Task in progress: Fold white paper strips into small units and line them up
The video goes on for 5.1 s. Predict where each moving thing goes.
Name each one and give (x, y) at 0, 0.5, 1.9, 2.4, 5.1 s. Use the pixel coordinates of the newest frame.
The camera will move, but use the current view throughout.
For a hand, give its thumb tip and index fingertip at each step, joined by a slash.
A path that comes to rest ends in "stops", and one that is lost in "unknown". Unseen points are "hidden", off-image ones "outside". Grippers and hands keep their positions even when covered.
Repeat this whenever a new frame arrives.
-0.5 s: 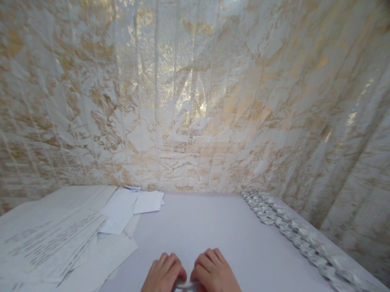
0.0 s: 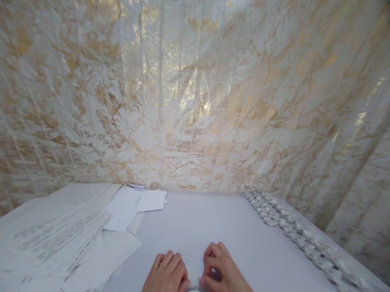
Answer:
small folded white paper: (194, 289) (193, 291) (196, 287) (192, 283) (199, 278)
right hand: (202, 284)/(202, 283) (204, 286)/(201, 283) (218, 274)/(202, 280) (198, 289)/(190, 282) (203, 269)/(193, 262)

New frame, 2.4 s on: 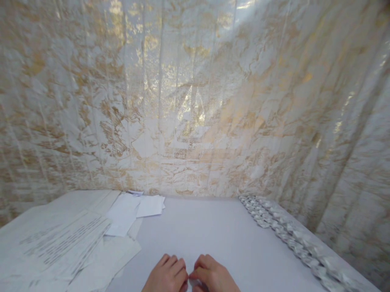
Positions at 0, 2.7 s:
small folded white paper: (190, 286) (195, 277)
right hand: (195, 291)/(188, 284) (199, 267)/(190, 263)

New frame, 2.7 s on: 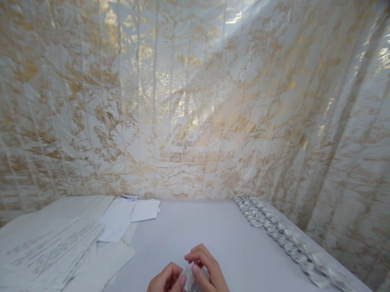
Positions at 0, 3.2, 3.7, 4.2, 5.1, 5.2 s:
small folded white paper: (189, 278) (186, 279) (184, 277) (186, 269) (182, 270) (182, 273)
right hand: (192, 269)/(184, 265) (185, 271)/(188, 275) (187, 271)/(187, 274) (189, 259)/(193, 272) (190, 277)/(183, 273) (192, 282)/(182, 277)

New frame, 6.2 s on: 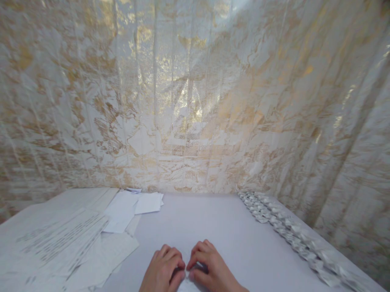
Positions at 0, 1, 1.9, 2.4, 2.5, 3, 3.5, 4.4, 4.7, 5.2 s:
small folded white paper: (186, 272) (190, 278) (189, 280) (189, 279) (189, 280) (189, 279) (193, 271) (182, 266) (187, 268) (189, 264)
left hand: (183, 272)/(184, 276) (181, 273)/(183, 275) (184, 277)/(183, 274) (181, 274)/(183, 274) (183, 273)/(183, 274) (179, 272)/(183, 273) (180, 273)/(193, 264) (172, 278)/(180, 264) (174, 277)/(182, 274) (181, 269)/(183, 270)
right hand: (191, 276)/(186, 274) (196, 271)/(193, 271) (198, 271)/(191, 266) (198, 272)/(191, 265) (199, 272)/(191, 266) (198, 274)/(190, 265) (209, 277)/(195, 257) (198, 274)/(186, 272) (200, 269)/(190, 267) (195, 262)/(192, 266)

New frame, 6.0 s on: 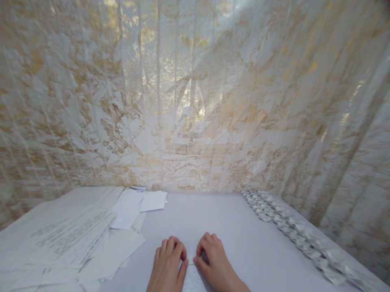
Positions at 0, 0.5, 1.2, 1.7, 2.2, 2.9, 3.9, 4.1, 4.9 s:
small folded white paper: (191, 261) (192, 258) (190, 255) (190, 257) (194, 257) (193, 256) (193, 259) (194, 261) (198, 259)
left hand: (182, 260)/(185, 263) (181, 262)/(189, 257) (190, 258)/(194, 252) (194, 257)/(196, 254) (195, 258)/(201, 257) (194, 258)/(200, 255) (198, 260)/(194, 269) (200, 263)/(192, 271) (195, 268)/(195, 260)
right hand: (199, 259)/(196, 259) (202, 264)/(194, 258) (191, 265)/(193, 255) (192, 267)/(193, 256) (195, 266)/(193, 255) (193, 269)/(193, 255) (195, 257)/(195, 258) (197, 258)/(198, 262) (196, 249)/(200, 258)

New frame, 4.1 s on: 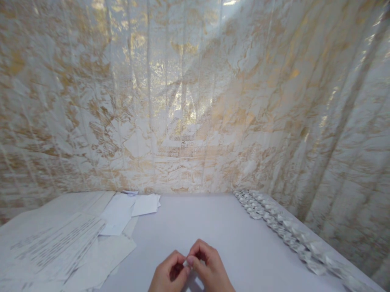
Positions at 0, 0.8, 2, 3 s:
left hand: (192, 264)/(185, 273) (188, 271)/(188, 262) (186, 255)/(179, 256) (184, 253)/(184, 266)
right hand: (189, 260)/(191, 264) (188, 251)/(193, 260) (185, 262)/(191, 254) (194, 263)/(186, 264)

